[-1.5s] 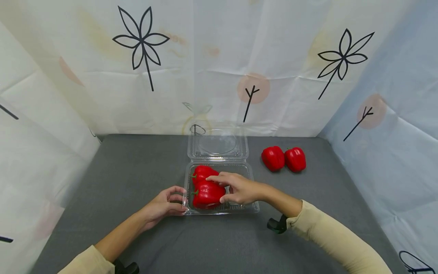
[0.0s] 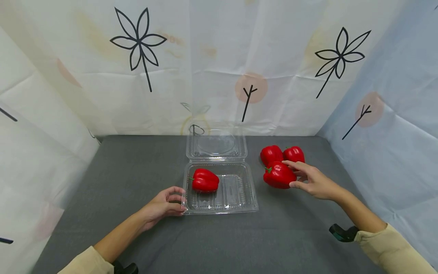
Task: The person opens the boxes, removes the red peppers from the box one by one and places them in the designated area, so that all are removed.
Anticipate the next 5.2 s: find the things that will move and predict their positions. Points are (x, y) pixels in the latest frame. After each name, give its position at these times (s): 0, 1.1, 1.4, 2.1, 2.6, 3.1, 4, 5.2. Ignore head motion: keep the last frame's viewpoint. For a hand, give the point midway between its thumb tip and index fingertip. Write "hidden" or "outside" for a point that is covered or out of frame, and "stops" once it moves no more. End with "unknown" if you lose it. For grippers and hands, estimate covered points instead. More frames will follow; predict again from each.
red bell pepper: (280, 176) (305, 181) stops
red bell pepper: (205, 180) (205, 180) (205, 180) (205, 180) (205, 180) (205, 180) (204, 182) (217, 190)
right hand: (286, 175) (312, 182) (313, 182) (305, 173) (269, 162) (228, 172) (205, 182) (218, 188)

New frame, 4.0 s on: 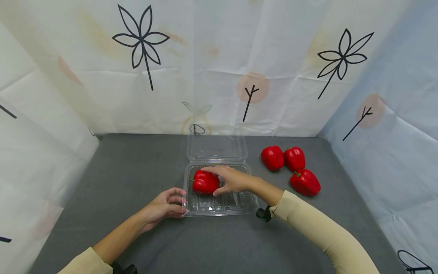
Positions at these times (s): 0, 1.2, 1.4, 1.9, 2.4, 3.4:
red bell pepper: (206, 182) (218, 190) (227, 186) (248, 174) (267, 169) (275, 182)
right hand: (206, 183) (219, 189) (228, 187) (251, 176) (272, 171) (279, 183)

